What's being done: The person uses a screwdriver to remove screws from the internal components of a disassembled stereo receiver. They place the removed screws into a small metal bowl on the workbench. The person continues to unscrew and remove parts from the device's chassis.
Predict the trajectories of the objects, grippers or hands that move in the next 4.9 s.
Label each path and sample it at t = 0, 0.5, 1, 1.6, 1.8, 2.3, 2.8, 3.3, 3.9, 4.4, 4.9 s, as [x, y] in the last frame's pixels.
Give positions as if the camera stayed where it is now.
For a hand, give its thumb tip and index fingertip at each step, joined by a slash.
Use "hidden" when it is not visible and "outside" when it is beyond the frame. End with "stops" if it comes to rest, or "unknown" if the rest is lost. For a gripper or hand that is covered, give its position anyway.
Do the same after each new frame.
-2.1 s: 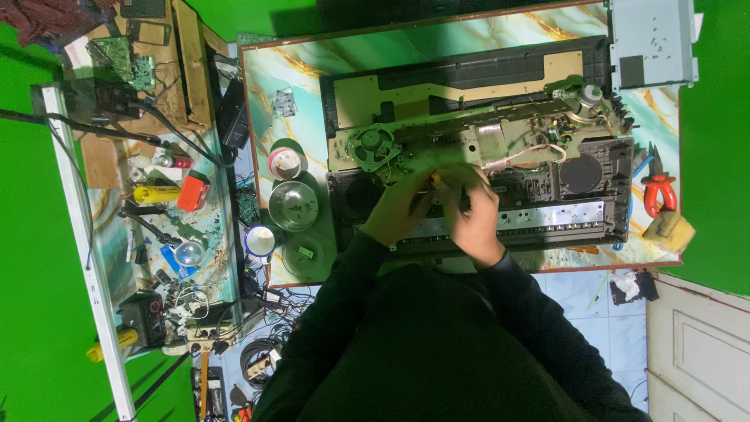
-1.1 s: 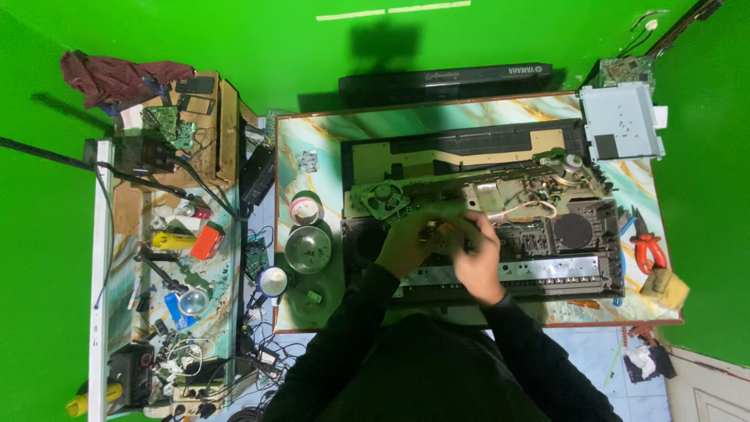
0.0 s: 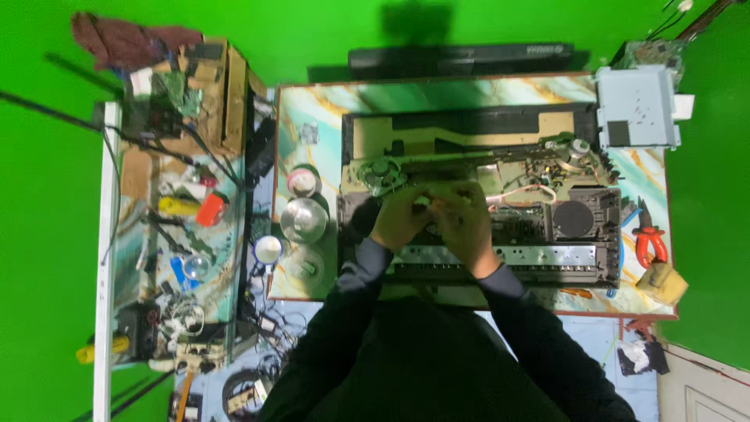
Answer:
orange and black screwdriver: [434, 205] [437, 197] [450, 212] [471, 219] [471, 219] [490, 223] [472, 221] stops
left hand: [436, 212]/[436, 194] [439, 210]/[440, 186] [452, 222]/[443, 204] [388, 227]/[394, 223] [398, 235]/[404, 232] [403, 246]/[406, 240] [404, 252]/[407, 247] stops
right hand: [438, 207]/[442, 191] [439, 195]/[440, 184] [432, 229]/[430, 213] [437, 221]/[436, 216] [438, 220]/[437, 214] [447, 219]/[446, 215] [440, 222]/[438, 213] stops

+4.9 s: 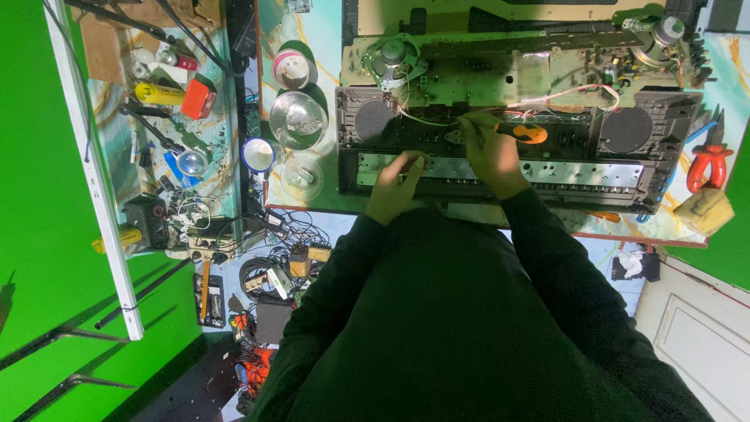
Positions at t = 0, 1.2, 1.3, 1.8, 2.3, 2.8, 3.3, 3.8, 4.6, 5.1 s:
orange and black screwdriver: [509, 131] [554, 207] [551, 224] [456, 256] [470, 323] [607, 402] [634, 375] [680, 314] [695, 252] [654, 244]
left hand: [421, 164]/[426, 158] [413, 171]/[426, 165] [407, 180]/[419, 173] [389, 267]/[394, 267] [459, 350]/[457, 343] [592, 418]/[589, 416] [618, 389]/[601, 396] [671, 346]/[661, 341] [707, 284]/[698, 281] [666, 265]/[670, 240]
right hand: [466, 124]/[464, 119] [475, 199]/[468, 198] [473, 214]/[466, 219] [406, 283]/[403, 275] [418, 340]/[416, 329] outside outside [690, 380]/[698, 370] [703, 276]/[693, 267] [664, 229]/[662, 224]

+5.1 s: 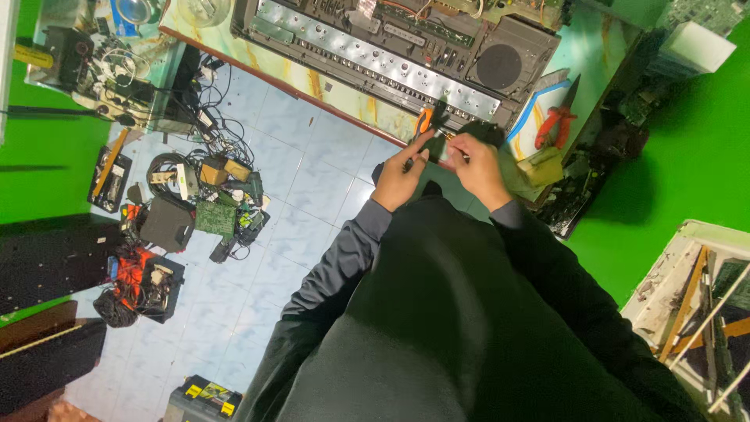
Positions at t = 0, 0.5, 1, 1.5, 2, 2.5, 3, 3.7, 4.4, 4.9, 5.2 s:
orange and black screwdriver: [420, 129] [428, 143] [434, 151] [472, 157] [379, 130] [275, 70] [319, 31] [341, 10] [332, 26] [329, 22] [328, 19]
left hand: [426, 156]/[432, 130] [433, 169]/[436, 158] [435, 180]/[435, 172] [455, 184]/[449, 177] [340, 156]/[342, 155] [199, 115]/[203, 112] [208, 43]/[212, 47] outside outside outside outside
right hand: [451, 149]/[451, 143] [448, 162]/[453, 157] [454, 166]/[456, 148] [465, 163]/[456, 168] [360, 147]/[361, 140] [251, 99]/[255, 101] [256, 53]/[257, 49] outside outside outside outside

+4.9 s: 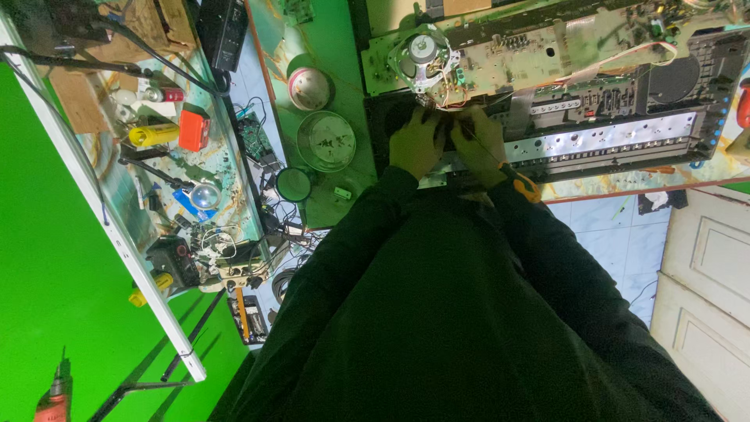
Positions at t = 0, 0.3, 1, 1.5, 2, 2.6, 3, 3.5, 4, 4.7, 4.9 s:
orange and black screwdriver: [510, 173] [511, 173] [506, 162] [506, 172] [509, 170] [507, 165] [498, 146] [476, 129] [454, 74] [455, 89] [451, 80]
left hand: [442, 131]/[441, 113] [445, 128]/[440, 113] [447, 121]/[442, 114] [445, 121]/[438, 115] [444, 121]/[439, 115] [446, 122]/[441, 115] [441, 134]/[436, 117] [478, 157]/[481, 114] [457, 83]/[463, 67] [462, 90]/[466, 67] [454, 83]/[458, 53]
right hand: [453, 125]/[460, 118] [453, 127]/[459, 121] [452, 125]/[457, 120] [452, 126]/[458, 121] [452, 125]/[459, 121] [453, 126]/[459, 120] [451, 121]/[458, 118] [445, 126]/[449, 120] [497, 120]/[501, 95] [470, 96]/[478, 78] [465, 89]/[464, 66]

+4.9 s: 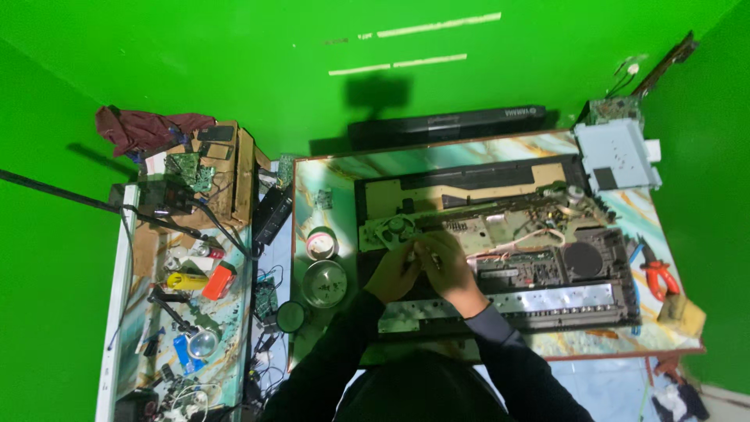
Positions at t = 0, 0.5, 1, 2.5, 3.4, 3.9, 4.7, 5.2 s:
right hand: [420, 252]/[418, 239] [423, 244]/[423, 239] [410, 253]/[416, 246] [407, 245]/[406, 235] [407, 250]/[409, 239] [417, 244]/[416, 237] stops

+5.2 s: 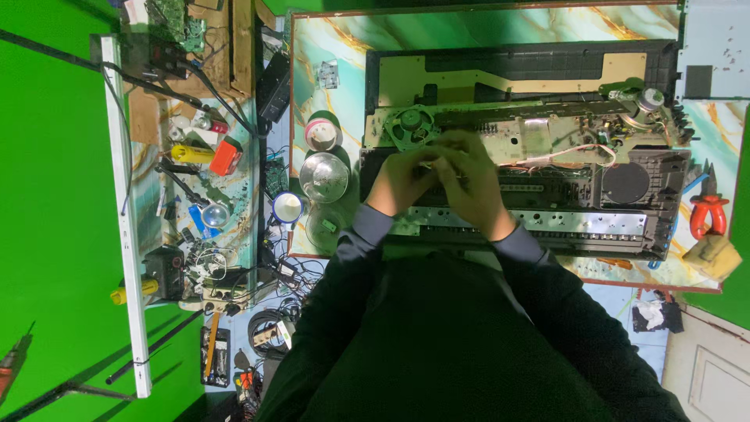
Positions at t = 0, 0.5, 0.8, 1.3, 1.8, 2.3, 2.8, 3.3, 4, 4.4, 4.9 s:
orange and black screwdriver: [434, 165] [431, 168] [440, 166] [438, 163] [438, 175] [437, 164] [439, 160] [439, 156] [440, 150] [448, 163] [469, 160]
left hand: [440, 171]/[440, 152] [436, 173]/[441, 156] [439, 176]/[447, 154] [435, 173]/[437, 152] [439, 174]/[441, 156] [439, 172]/[439, 152] [443, 169]/[445, 154] [442, 166]/[444, 144] [443, 161]/[439, 149] [457, 171]/[446, 146] [394, 195]/[397, 181]
right hand: [439, 161]/[435, 146] [433, 166]/[434, 154] [437, 164]/[442, 152] [438, 168]/[443, 153] [433, 176]/[438, 158] [437, 165]/[438, 148] [441, 163]/[438, 146] [439, 158]/[439, 141] [467, 159]/[451, 124] [440, 172]/[436, 165] [443, 172]/[448, 174]

